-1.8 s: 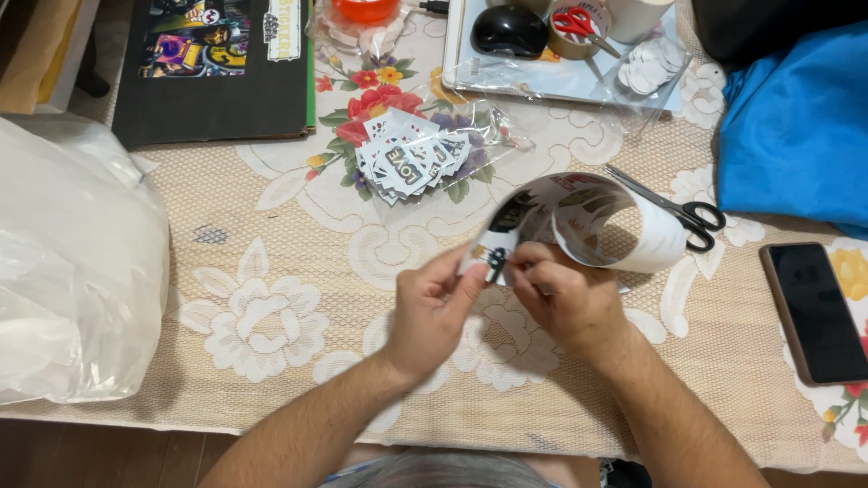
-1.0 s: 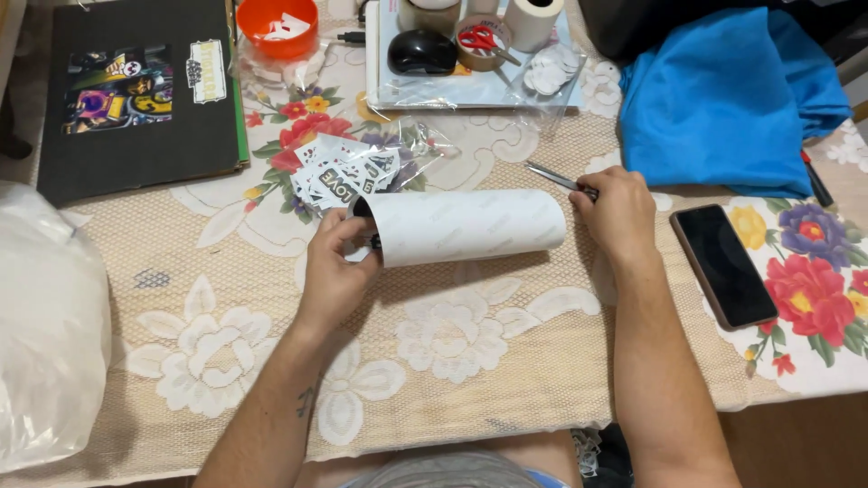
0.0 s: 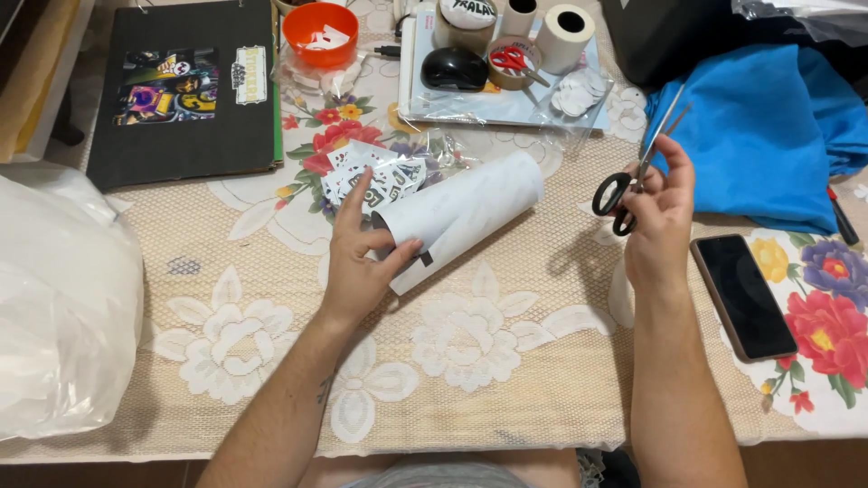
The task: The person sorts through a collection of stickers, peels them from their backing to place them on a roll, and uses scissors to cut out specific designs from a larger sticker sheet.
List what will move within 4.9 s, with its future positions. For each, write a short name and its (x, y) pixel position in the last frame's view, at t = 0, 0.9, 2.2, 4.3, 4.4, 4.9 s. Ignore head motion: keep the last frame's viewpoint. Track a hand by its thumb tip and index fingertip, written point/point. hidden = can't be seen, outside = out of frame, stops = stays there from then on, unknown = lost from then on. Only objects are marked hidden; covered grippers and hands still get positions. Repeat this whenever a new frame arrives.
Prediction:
curled printed sticker sheet: (458, 217) (473, 222) (468, 242) (461, 245) (458, 242) (473, 245)
black-handled scissors: (637, 174) (559, 262) (489, 313) (625, 265) stops
black and red utility knife: (842, 216) hidden hidden hidden hidden (451, 325)
small strip of dark tape: (426, 258) hidden (475, 335) stops
left hand: (416, 242)/(407, 247) (457, 281)/(425, 204) (410, 232)/(402, 189) (471, 330)/(478, 245) (470, 326)/(480, 249) (472, 326)/(506, 264)
right hand: (627, 194)/(662, 142) (506, 308)/(534, 296) (471, 328)/(477, 324) unknown

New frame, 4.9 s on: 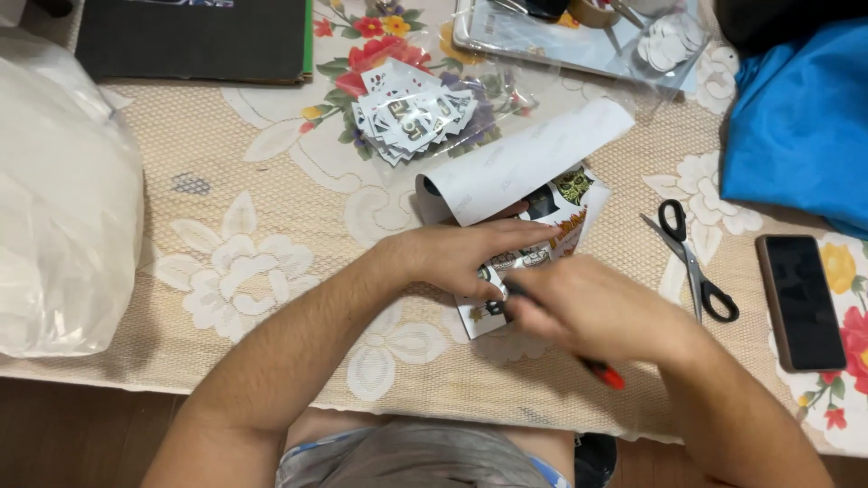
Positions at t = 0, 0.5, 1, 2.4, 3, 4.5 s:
black and red utility knife: (567, 339) (578, 268) (576, 239) (543, 260) stops
left hand: (508, 300)/(556, 237) (488, 320)/(541, 230) (481, 311)/(524, 180) (482, 311)/(527, 194) stops
right hand: (508, 307)/(529, 315) (573, 273)/(536, 244) (584, 238)/(562, 249) (552, 274)/(515, 260) stops

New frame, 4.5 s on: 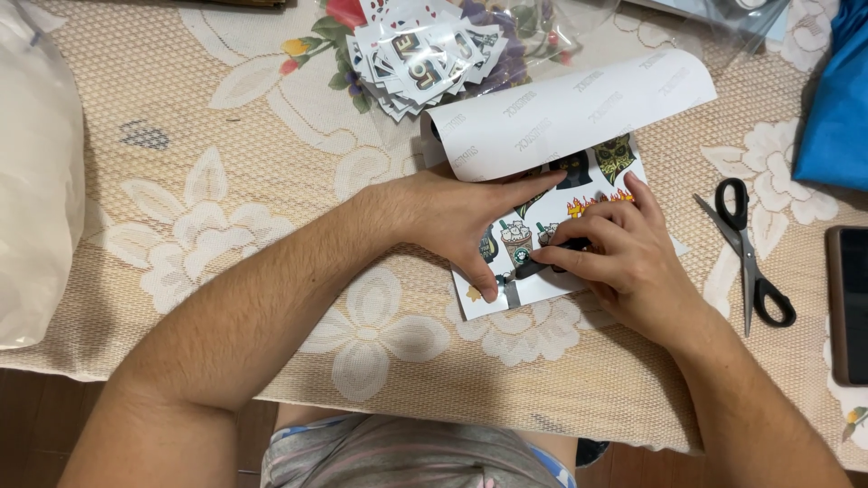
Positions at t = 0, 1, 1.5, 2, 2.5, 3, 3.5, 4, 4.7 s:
curled printed sticker sheet: (556, 183) (555, 184) (554, 184) (555, 185) (561, 187) (561, 189) (561, 186) (558, 184) (657, 227)
black and red utility knife: (568, 249) (568, 249) (567, 250) (568, 250) (553, 292) (545, 295) (553, 300) (573, 333) (667, 330)
small strip of dark tape: (511, 294) (511, 294) (511, 294) (511, 294) hidden hidden hidden hidden (607, 240)
left hand: (491, 306)/(555, 168) (490, 307)/(555, 169) (490, 308)/(554, 171) (491, 308)/(556, 171) (488, 306)/(547, 174) (480, 304)/(547, 176) (480, 306)/(546, 182) (492, 301)/(548, 193) (574, 243)/(591, 252)
right hand: (582, 260)/(539, 253) (583, 253)/(539, 251) (579, 253)/(539, 252) (580, 256)/(542, 250) (510, 305)/(510, 281) (522, 298)/(515, 285) (519, 311)/(515, 293) (532, 336)/(534, 330) (630, 268)/(619, 274)

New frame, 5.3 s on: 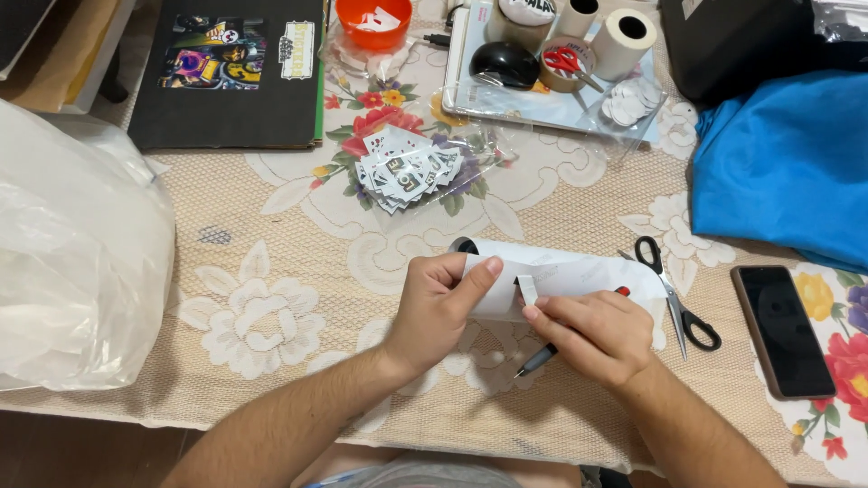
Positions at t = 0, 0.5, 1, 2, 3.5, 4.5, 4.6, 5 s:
curled printed sticker sheet: (559, 281) (554, 280) (508, 263) (496, 332) (496, 332) (489, 216) (484, 209) (509, 250)
black and red utility knife: (572, 332) (561, 336) (629, 333) (596, 289) (579, 341) (675, 258) (596, 271) (608, 273)
small strip of dark tape: (526, 289) (514, 294) (572, 278) (532, 293) (535, 293) (709, 278) (725, 276) (725, 276)
left hand: (487, 270)/(498, 285) (474, 264)/(485, 281) (438, 241)/(423, 283) (528, 303)/(534, 285) (521, 289)/(533, 286) (405, 218)/(417, 215) (401, 213)/(419, 207) (421, 210)/(429, 216)
right hand: (549, 334)/(532, 316) (530, 332)/(521, 327) (583, 304)/(595, 300) (542, 286)/(555, 266) (563, 278)/(549, 287) (671, 217)/(615, 217) (593, 235)/(550, 226) (566, 245)/(522, 235)

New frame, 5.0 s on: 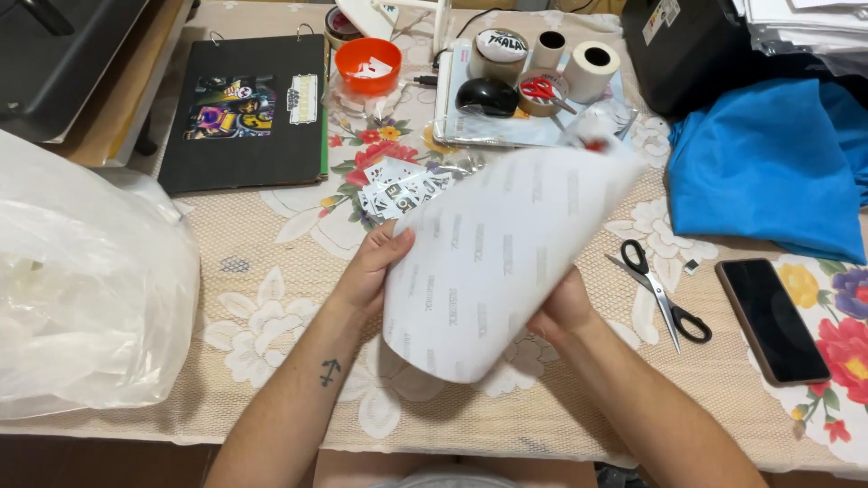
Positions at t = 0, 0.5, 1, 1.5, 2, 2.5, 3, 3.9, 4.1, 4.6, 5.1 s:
curled printed sticker sheet: (495, 258) (476, 227) (468, 246) (473, 222) (470, 299) (427, 348) (440, 336) (504, 274) (484, 259) (462, 329) (462, 329)
black-handled scissors: hidden hidden hidden hidden hidden (651, 287) (651, 287) (638, 256) (667, 228) (625, 128) (591, 131)
black and red utility knife: (586, 271) (600, 273) (639, 270) (639, 287) (653, 297) (625, 227) (638, 188) (623, 218) stops
left hand: (412, 227)/(420, 232) (349, 200)/(357, 198) (358, 210)/(350, 179) (344, 228)/(330, 201) (360, 290)/(349, 294) (368, 332)/(381, 338) (379, 334)/(386, 341) (480, 305)/(483, 267) (547, 313)/(545, 242) (575, 209)/(573, 179) (535, 183)/(535, 146)
right hand: (545, 249)/(505, 243) (601, 252)/(556, 258) (586, 243)/(587, 228) (597, 270)/(597, 286) (589, 301)/(575, 303) (608, 223)/(633, 193) (630, 191)/(639, 175) (629, 267)/(641, 216) (696, 200)/(735, 142) (607, 186)/(727, 57) (515, 212)/(553, 121)

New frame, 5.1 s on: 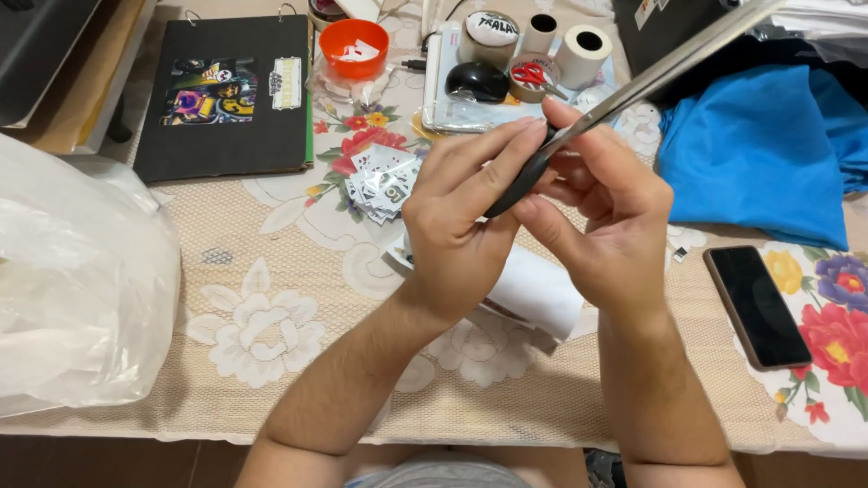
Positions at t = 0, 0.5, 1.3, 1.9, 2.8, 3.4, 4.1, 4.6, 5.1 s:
curled printed sticker sheet: (495, 282) (495, 262) (511, 251) (495, 257) (513, 253) (486, 240) (485, 214) (448, 244) (431, 270)
black-handled scissors: (597, 115) (615, 243) (661, 269) (671, 285) (642, 234) (648, 191) (613, 226) (572, 253) (560, 251)
left hand: (536, 170)/(538, 131) (501, 281)/(485, 262) (447, 318)/(448, 291) (439, 331)/(438, 265) (442, 355)/(443, 282) (385, 318)/(403, 244) (359, 256)/(381, 186) (395, 162)/(410, 114) (442, 224)/(503, 156)
right hand: (515, 200)/(556, 105) (561, 255)/(591, 218) (587, 281)/(610, 262) (627, 237)/(657, 232) (602, 207)/(598, 203) (586, 206)/(597, 189) (570, 220)/(574, 222) (530, 253)/(539, 246) (512, 263)/(528, 252)

